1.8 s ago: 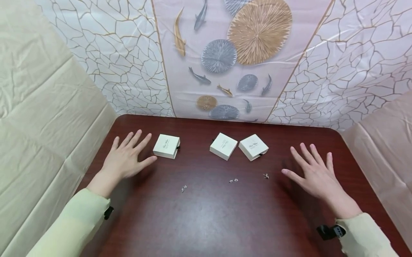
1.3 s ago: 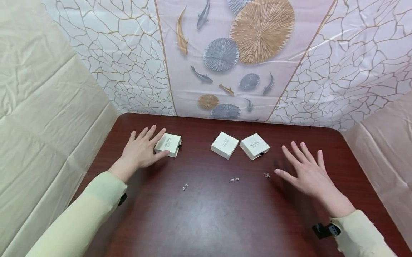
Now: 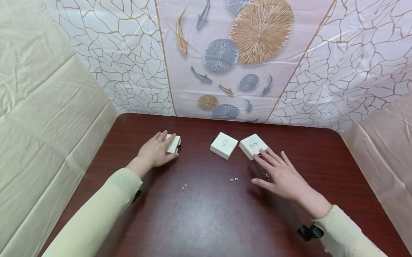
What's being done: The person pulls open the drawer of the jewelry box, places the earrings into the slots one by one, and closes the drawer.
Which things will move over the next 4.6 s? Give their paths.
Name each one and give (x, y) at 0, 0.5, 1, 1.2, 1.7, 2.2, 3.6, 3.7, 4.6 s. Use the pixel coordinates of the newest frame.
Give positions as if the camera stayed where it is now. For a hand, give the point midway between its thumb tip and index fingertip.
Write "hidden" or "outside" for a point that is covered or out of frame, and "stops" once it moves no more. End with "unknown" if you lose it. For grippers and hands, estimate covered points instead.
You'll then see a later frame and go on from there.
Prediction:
cream jewelry box with sliding drawer: (171, 143) (171, 145) (172, 150) (172, 152) (173, 154) stops
left hand: (181, 143) (180, 146) (182, 150) (182, 152) unknown
right hand: (256, 167) (250, 169) (236, 166) (229, 164) (214, 159) (210, 159) (199, 154) (198, 153) (191, 155)

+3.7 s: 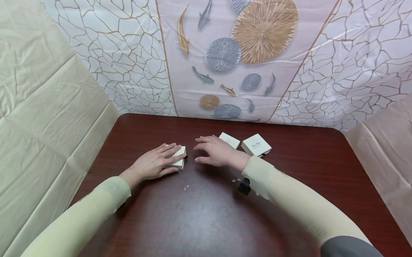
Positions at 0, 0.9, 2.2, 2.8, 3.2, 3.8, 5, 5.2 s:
right hand: (200, 154) (192, 156) (197, 158) (202, 159) (205, 159) (207, 159) (196, 178) (194, 182)

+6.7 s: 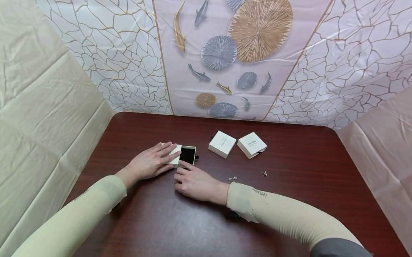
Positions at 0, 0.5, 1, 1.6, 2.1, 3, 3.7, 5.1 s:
right hand: (184, 187) (184, 185) (188, 184) (187, 184) (188, 184) (190, 180) (198, 161) (193, 153)

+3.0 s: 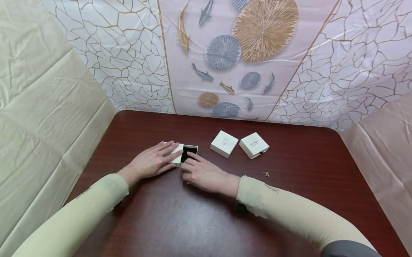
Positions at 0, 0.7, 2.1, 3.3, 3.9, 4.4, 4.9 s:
right hand: (191, 179) (200, 160) (195, 152) (196, 151) (199, 156) (199, 171) (200, 182)

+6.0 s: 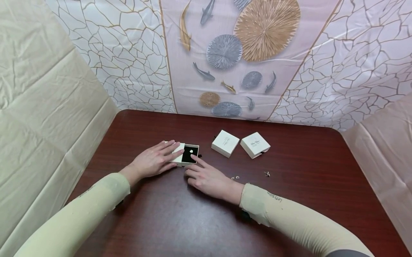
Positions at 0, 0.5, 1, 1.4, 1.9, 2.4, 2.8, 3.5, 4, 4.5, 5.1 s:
small stud earring: (192, 183) (191, 185) (191, 185) (192, 182) (194, 166) (193, 159) (191, 158) stops
right hand: (196, 179) (195, 182) (195, 182) (195, 182) (200, 168) (200, 160) (197, 157) stops

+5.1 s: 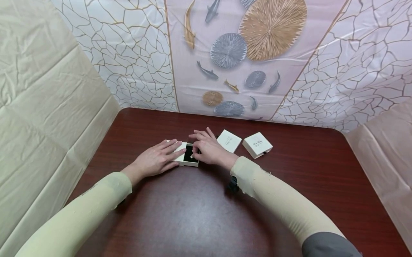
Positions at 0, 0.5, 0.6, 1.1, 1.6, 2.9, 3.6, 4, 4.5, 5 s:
right hand: (199, 155) (199, 156) (199, 156) (197, 156) (197, 157) (208, 155) (207, 156) (202, 155) (198, 155) (193, 155)

